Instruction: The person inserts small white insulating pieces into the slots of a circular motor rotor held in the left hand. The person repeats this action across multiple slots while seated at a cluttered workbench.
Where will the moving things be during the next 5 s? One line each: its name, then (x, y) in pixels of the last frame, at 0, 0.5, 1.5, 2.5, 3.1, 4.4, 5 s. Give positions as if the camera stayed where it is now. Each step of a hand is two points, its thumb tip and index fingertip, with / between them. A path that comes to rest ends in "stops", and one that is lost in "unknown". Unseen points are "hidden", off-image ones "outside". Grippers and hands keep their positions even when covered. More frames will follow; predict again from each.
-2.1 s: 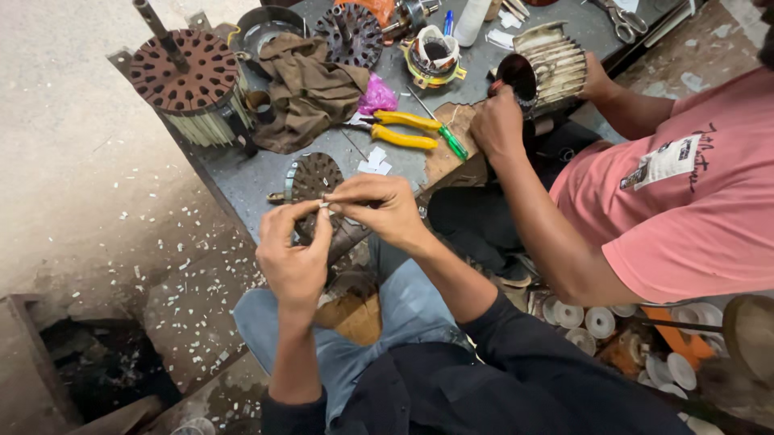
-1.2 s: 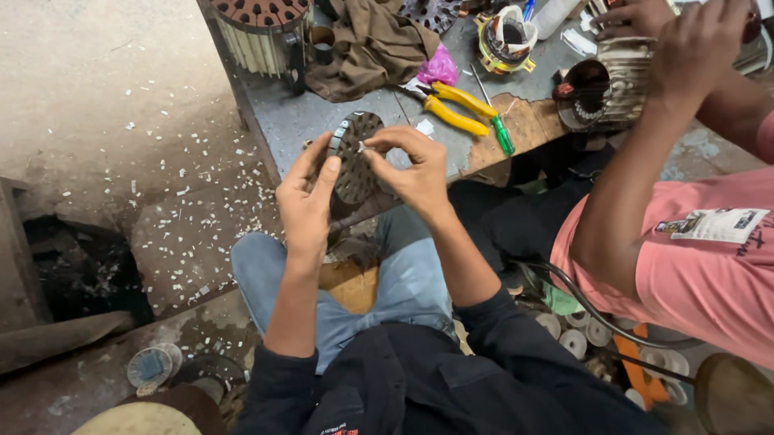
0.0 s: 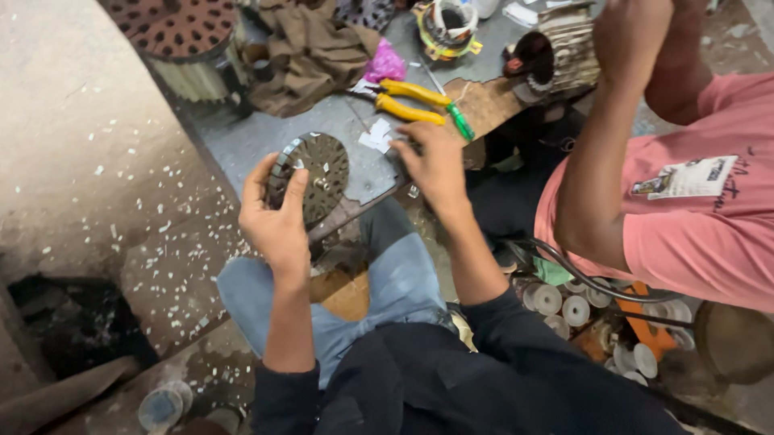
small white insulating piece: hidden (385, 145) (381, 169) (332, 230) (300, 174) hidden hidden
small white insulating piece: hidden hidden hidden hidden hidden (373, 142) (377, 172)
left hand: (299, 173)/(276, 159) (303, 163)/(278, 161) (323, 190)/(302, 186) (329, 236)/(327, 229) (285, 187)/(279, 166) (306, 162)/(282, 157) (350, 209)/(340, 195)
right hand: (392, 144)/(400, 129) (392, 153)/(393, 134) (388, 173)/(384, 164) (350, 241)/(339, 228) (312, 178)/(307, 166) (392, 146)/(371, 133) (383, 175)/(379, 154)

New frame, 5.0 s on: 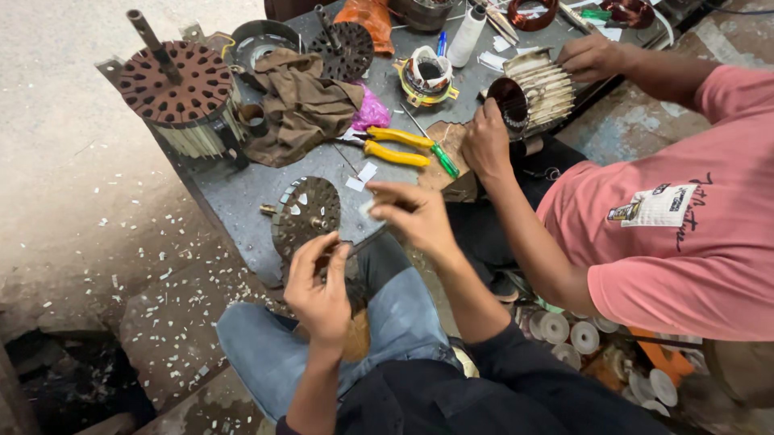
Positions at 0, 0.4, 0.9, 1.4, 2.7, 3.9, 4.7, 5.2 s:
small white insulating piece: (368, 210) (341, 247) (337, 264) (295, 227) hidden hidden hidden hidden
small white insulating piece: hidden hidden hidden hidden (360, 175) (342, 257) (314, 219) (299, 224)
left hand: (343, 248)/(332, 235) (337, 251)/(330, 241) (330, 258)/(326, 254) (282, 234)/(278, 218) (296, 208)/(275, 200) (338, 261)/(330, 249) (274, 243)/(260, 226) (286, 237)/(280, 220)
right hand: (374, 212)/(368, 193) (356, 251)/(349, 238) (349, 268)/(336, 252) (306, 229)/(301, 217) (374, 176)/(355, 165) (355, 258)/(346, 247) (324, 220)/(320, 208) (309, 232)/(303, 212)

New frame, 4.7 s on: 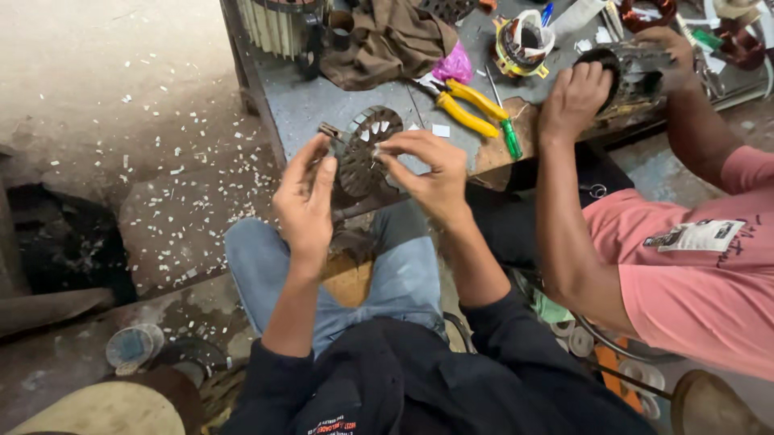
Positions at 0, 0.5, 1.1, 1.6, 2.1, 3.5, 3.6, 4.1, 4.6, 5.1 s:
small white insulating piece: (441, 130) (441, 130) (441, 130) (445, 150) (381, 210) (364, 156) (358, 150) hidden hidden hidden
small white insulating piece: (414, 128) (414, 128) (414, 128) (414, 128) (414, 128) (414, 128) (414, 128) (414, 128) (405, 162) (397, 198)
left hand: (329, 162)/(319, 142) (340, 162)/(338, 143) (347, 141)/(337, 123) (372, 170)/(351, 154) (375, 213)/(373, 202) (338, 162)/(337, 145) (338, 163)/(337, 145) (353, 147)/(338, 128) (365, 136)/(346, 122) (393, 201)/(388, 186)
right hand: (385, 157)/(388, 143) (368, 164)/(371, 141) (449, 136)/(444, 121) (443, 154)/(448, 145) (394, 213)/(389, 199) (375, 164)/(375, 147) (367, 163)/(368, 146) (438, 128)/(439, 119) (406, 185)/(409, 160) (412, 203)/(414, 188)

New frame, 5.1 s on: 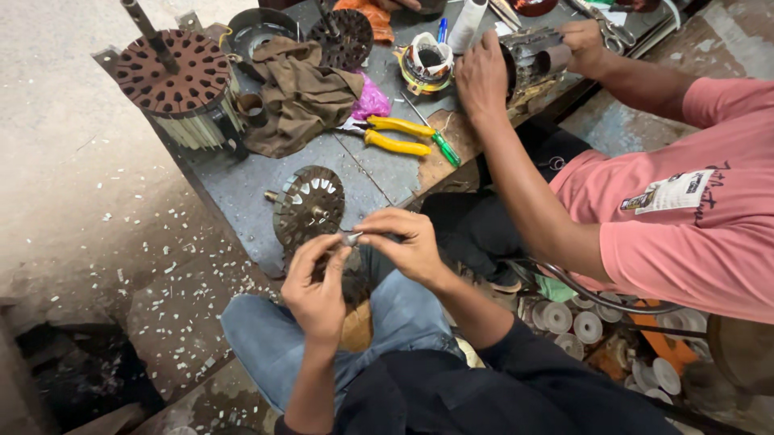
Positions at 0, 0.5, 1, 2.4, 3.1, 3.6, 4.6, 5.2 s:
round slotted metal rotor with shaft: (308, 208) (308, 208) (308, 208) (288, 197) (290, 202) (291, 202) (311, 196) (298, 189)
small white insulating piece: (351, 239) (342, 253) (320, 223) hidden hidden hidden hidden hidden
left hand: (341, 247)/(331, 236) (339, 257)/(334, 252) (286, 248)/(284, 237) (258, 226)/(253, 209) (257, 229)/(250, 212) (258, 231)/(253, 215) (290, 212)/(261, 192) (273, 203)/(252, 192)
right hand: (364, 240)/(360, 227) (354, 254)/(346, 244) (324, 230)/(318, 217) (415, 192)/(414, 182) (479, 174)/(477, 172) (494, 152)/(490, 157) (469, 61)/(472, 69) (507, 66)/(505, 63)

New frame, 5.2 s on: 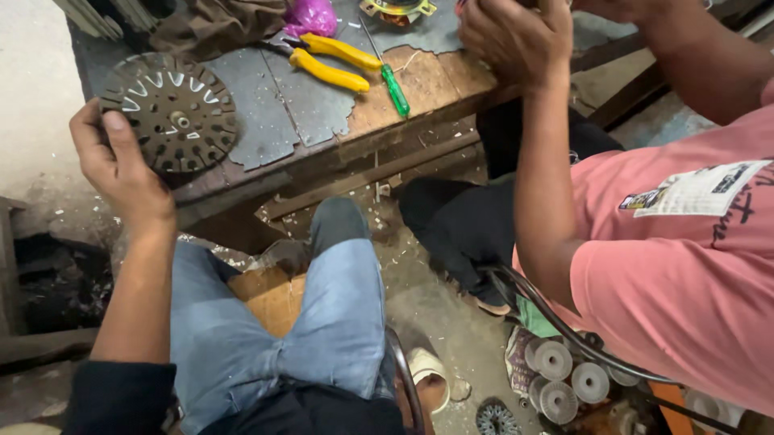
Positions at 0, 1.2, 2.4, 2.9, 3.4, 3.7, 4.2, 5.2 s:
round slotted metal rotor with shaft: (171, 116) (135, 114) (150, 108) (170, 107) (146, 93) (141, 97) (161, 102) (171, 104)
bunch of white insulating pieces: hidden hidden hidden hidden hidden (453, 342) (289, 90) (260, 83)
left hand: (112, 117)/(113, 106) (67, 99)/(79, 103) (92, 105)/(103, 103) (124, 112)/(130, 104) (103, 108)/(101, 94) (115, 112)/(105, 105) (137, 117)/(125, 103) (146, 129)/(135, 115)
right hand: (481, 25)/(483, 23) (526, 5)/(531, 35) (506, 55)/(513, 67) (513, 63)/(515, 64) (499, 254)/(498, 249) (439, 330)/(437, 322) (279, 82)/(252, 57) (249, 79)/(221, 41)

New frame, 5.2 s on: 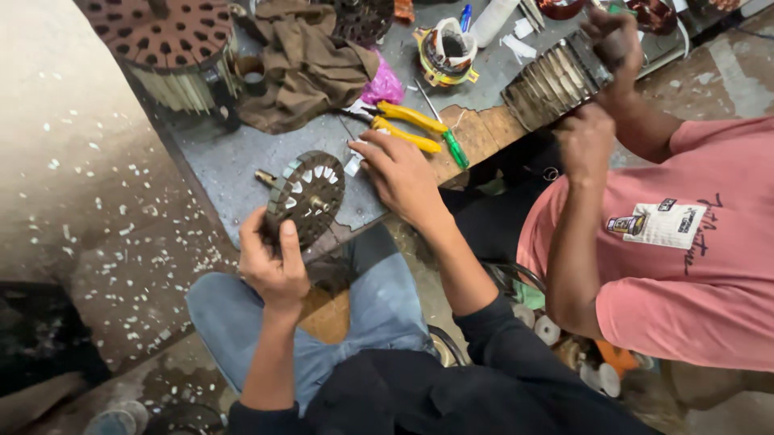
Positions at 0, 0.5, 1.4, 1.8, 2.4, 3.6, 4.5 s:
bunch of white insulating pieces: (356, 161) (370, 154) (380, 159) stops
small white insulating piece: hidden hidden (369, 234) (357, 250) (349, 269) (297, 207) hidden
left hand: (287, 223)/(266, 209) (286, 224)/(266, 209) (341, 257)/(336, 246) (350, 258)/(344, 249) (339, 265)/(334, 263) (291, 214)/(280, 194) (286, 200)/(274, 183)
right hand: (368, 168)/(353, 141) (374, 172)/(361, 159) (373, 243)/(371, 224) (367, 258)/(363, 243) (362, 280)/(354, 260) (308, 212)/(306, 198) (413, 171)/(416, 163)

